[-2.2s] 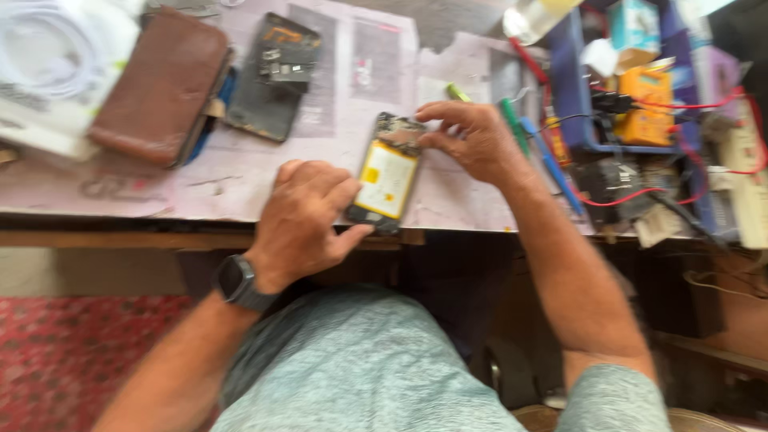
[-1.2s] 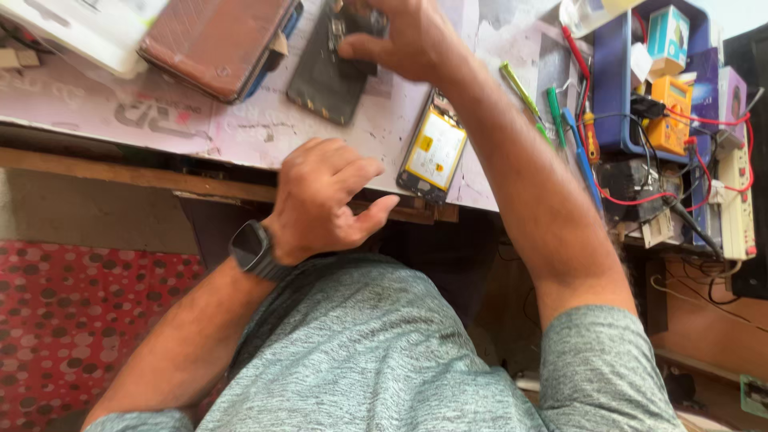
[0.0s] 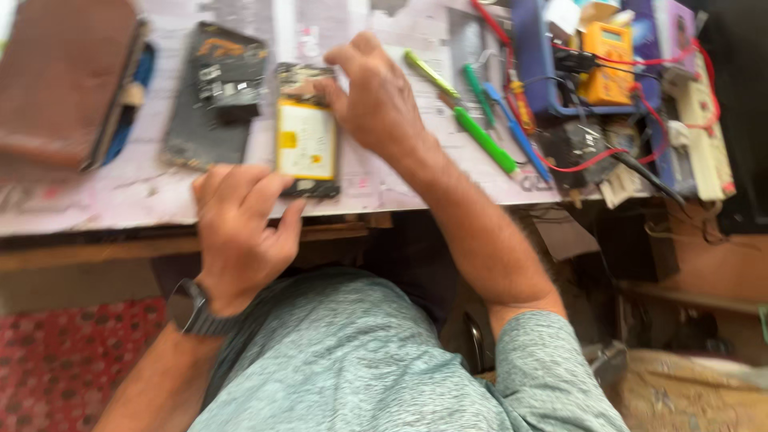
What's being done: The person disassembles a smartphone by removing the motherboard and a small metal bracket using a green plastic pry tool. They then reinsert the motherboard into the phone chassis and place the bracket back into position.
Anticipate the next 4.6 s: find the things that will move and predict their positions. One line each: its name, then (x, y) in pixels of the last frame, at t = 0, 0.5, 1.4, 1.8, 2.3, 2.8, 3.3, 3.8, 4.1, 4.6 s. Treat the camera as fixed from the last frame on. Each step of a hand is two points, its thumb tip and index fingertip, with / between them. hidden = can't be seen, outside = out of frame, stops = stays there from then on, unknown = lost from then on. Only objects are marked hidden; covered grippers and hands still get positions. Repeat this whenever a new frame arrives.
phone chassis with yellow-edged battery: (307, 132) (286, 142) stops
copper-shielded motherboard: (304, 83) (286, 93) (286, 93) (286, 93) (286, 93) (286, 93) (286, 93) (286, 93) (286, 93) (273, 135)
bright green pry tool: (484, 139) (473, 134) (479, 113) (485, 108) (508, 96) (488, 88) (464, 89) stops
yellow-green screwdriver: (432, 76) (432, 76) (476, 74) (492, 73) (471, 96) (471, 96) (471, 96) hidden hidden hidden
left hand: (298, 204)/(288, 180) (284, 220)/(264, 195) (268, 193)/(248, 172) (288, 190)/(265, 162) (269, 189)/(248, 166) (263, 198)/(244, 173) (262, 197)/(246, 178) (310, 278)/(307, 276) (305, 284)/(303, 280) (306, 268)/(306, 261)
right hand: (321, 86)/(333, 65) (466, 146)/(481, 142) (479, 96)/(491, 98) (492, 112)/(490, 111) (496, 115)/(511, 104) (501, 112)/(501, 90) (336, 136)/(334, 121) (321, 149)/(318, 120) (295, 180)/(305, 152) (293, 136)/(297, 98)

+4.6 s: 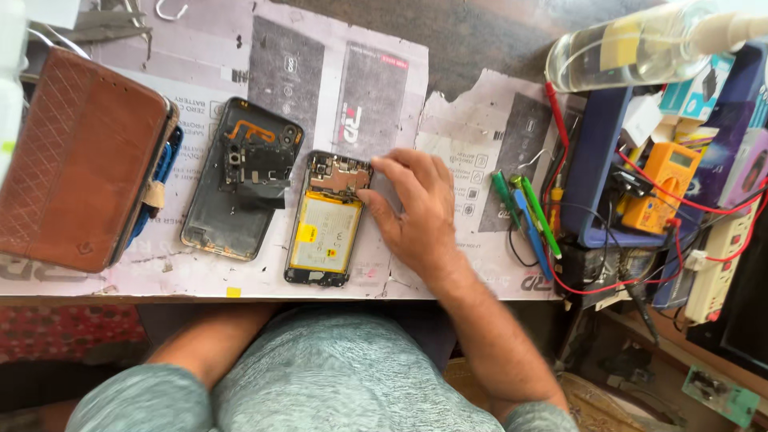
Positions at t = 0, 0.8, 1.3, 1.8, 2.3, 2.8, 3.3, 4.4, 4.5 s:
phone chassis with yellow-edged battery: (328, 220) (328, 220) (328, 220) (328, 220) (328, 220) (328, 220) (328, 220) (396, 167) (400, 166)
copper-shielded motherboard: (340, 175) (388, 107) (449, 80) (515, 152) (423, 133) (282, 164) (276, 165) hidden hidden
left hand: (332, 277)/(332, 267) (345, 328)/(353, 302) (293, 218)/(275, 195) (392, 248)/(426, 192) (179, 187)/(130, 175) (187, 202)/(171, 213) (198, 187)/(184, 204) (342, 235)/(334, 205) (343, 234)/(336, 203)
right hand: (362, 188)/(378, 153) (410, 115)/(415, 104) (473, 119)/(489, 117) (537, 176)/(553, 193) (456, 157)/(470, 122) (295, 169)/(310, 157) (299, 169)/(310, 163) (427, 126)/(437, 106) (436, 136)/(444, 106)

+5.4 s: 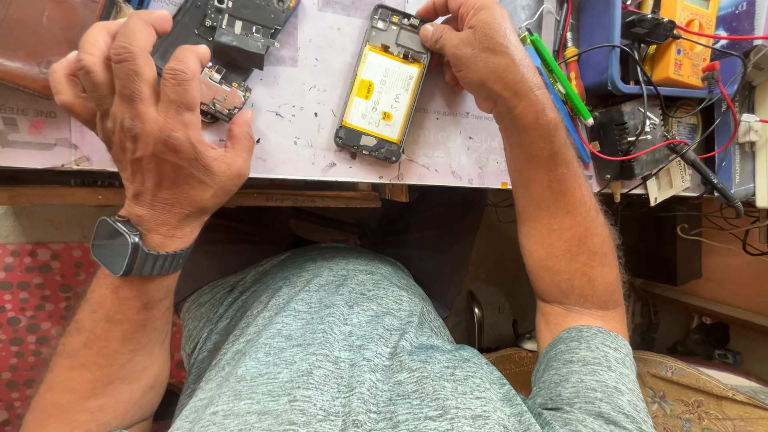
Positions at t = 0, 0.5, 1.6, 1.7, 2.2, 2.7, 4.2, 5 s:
phone chassis with yellow-edged battery: (385, 84) (382, 96) (402, 139) (402, 136) (401, 142) (404, 142) (409, 87) (409, 87)
left hand: (221, 119)/(201, 77) (327, 154)/(313, 100) (382, 166)/(390, 124) (389, 164)/(392, 118) (389, 166)/(389, 123) (378, 164)/(392, 128) (201, 103)/(173, 76) (202, 115)/(170, 84)
right hand: (421, 30)/(415, 23) (424, 41)/(414, 34) (433, 136)/(426, 73) (434, 138)/(430, 71) (431, 149)/(429, 76) (433, 155)/(431, 79) (293, 119)/(303, 72) (265, 107)/(267, 46)

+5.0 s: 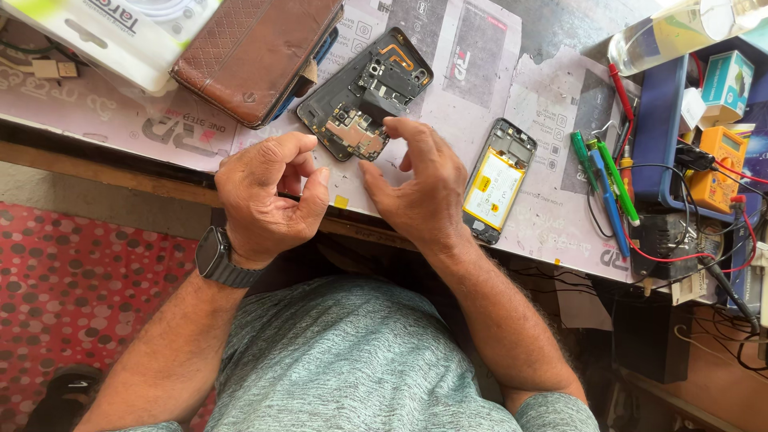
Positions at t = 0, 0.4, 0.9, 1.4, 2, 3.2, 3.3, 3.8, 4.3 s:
copper-shielded motherboard: (356, 133) (404, 167) (424, 200) (426, 211) (426, 219) (469, 220) stops
left hand: (322, 165)/(312, 139) (360, 198)/(358, 131) (387, 226)/(400, 170) (389, 234)/(404, 185) (390, 243)/(405, 194) (429, 239)/(447, 186) (425, 239)/(440, 195) (422, 235)/(432, 207) (421, 233)/(430, 208)
right hand: (365, 164)/(388, 121) (417, 197)/(461, 145) (434, 222)/(474, 174) (434, 231)/(474, 187) (434, 239)/(472, 196) (467, 243)/(514, 206) (467, 244)/(511, 207) (466, 244)/(514, 206) (469, 240)/(520, 206)

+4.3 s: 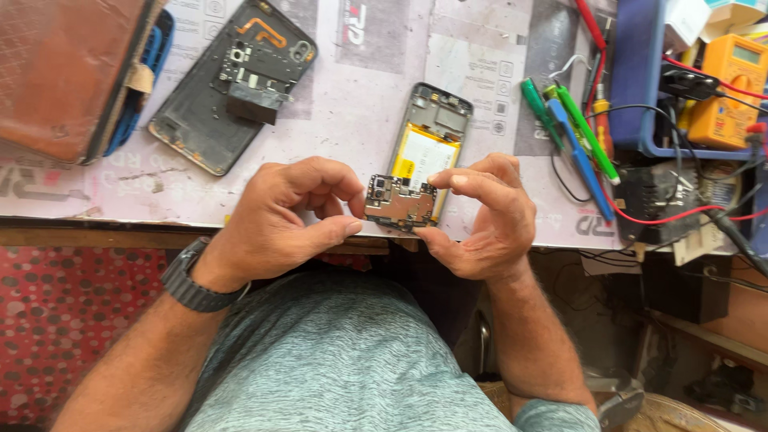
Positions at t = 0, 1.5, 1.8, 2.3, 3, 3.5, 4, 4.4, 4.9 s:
phone chassis with yellow-edged battery: (426, 154) (408, 127) (418, 156) (403, 187) (418, 154) (404, 144) (400, 130) (439, 146) (432, 143)
copper-shielded motherboard: (401, 203) (508, 164) stops
black bracket with flap: (254, 88) (254, 88) (254, 88) (254, 88) (254, 88) (254, 88) (254, 88) (254, 88) (261, 66)
left hand: (352, 226)/(355, 195) (421, 133)/(393, 110) (423, 165)/(408, 148) (382, 177)/(396, 161) (393, 179)/(412, 141) (391, 174)/(404, 125) (395, 147)/(384, 96) (420, 148)/(405, 126) (246, 160)/(206, 121)
right hand: (415, 222)/(458, 177) (463, 177)/(498, 137) (443, 161)/(435, 115) (426, 171)/(380, 154) (448, 155)/(442, 115) (408, 178)/(413, 163) (483, 138)/(501, 111) (417, 33)/(418, 7) (326, 32)/(337, 19)

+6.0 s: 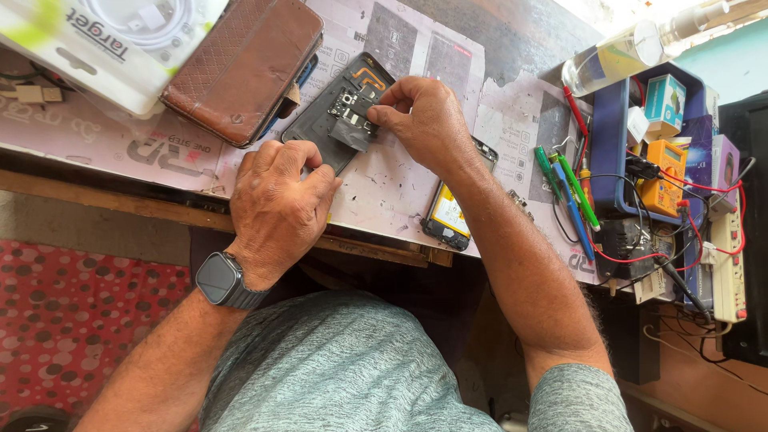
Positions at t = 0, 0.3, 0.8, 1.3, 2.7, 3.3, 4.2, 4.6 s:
phone chassis with yellow-edged battery: (457, 196) (457, 196) (457, 196) (457, 196) (452, 212) (444, 203) (425, 194) (427, 195)
left hand: (337, 185)/(327, 181) (336, 186)/(327, 182) (339, 183)/(329, 177) (393, 224)/(394, 201) (443, 226)/(457, 206) (437, 205)/(450, 197) (405, 155)/(452, 179) (405, 157)/(451, 180)
right hand: (370, 114)/(382, 109) (403, 97)/(402, 98) (409, 206)/(402, 173) (490, 214)/(504, 209) (487, 153)/(476, 146) (478, 146)/(468, 140) (513, 201)/(471, 180) (559, 177)/(499, 179)

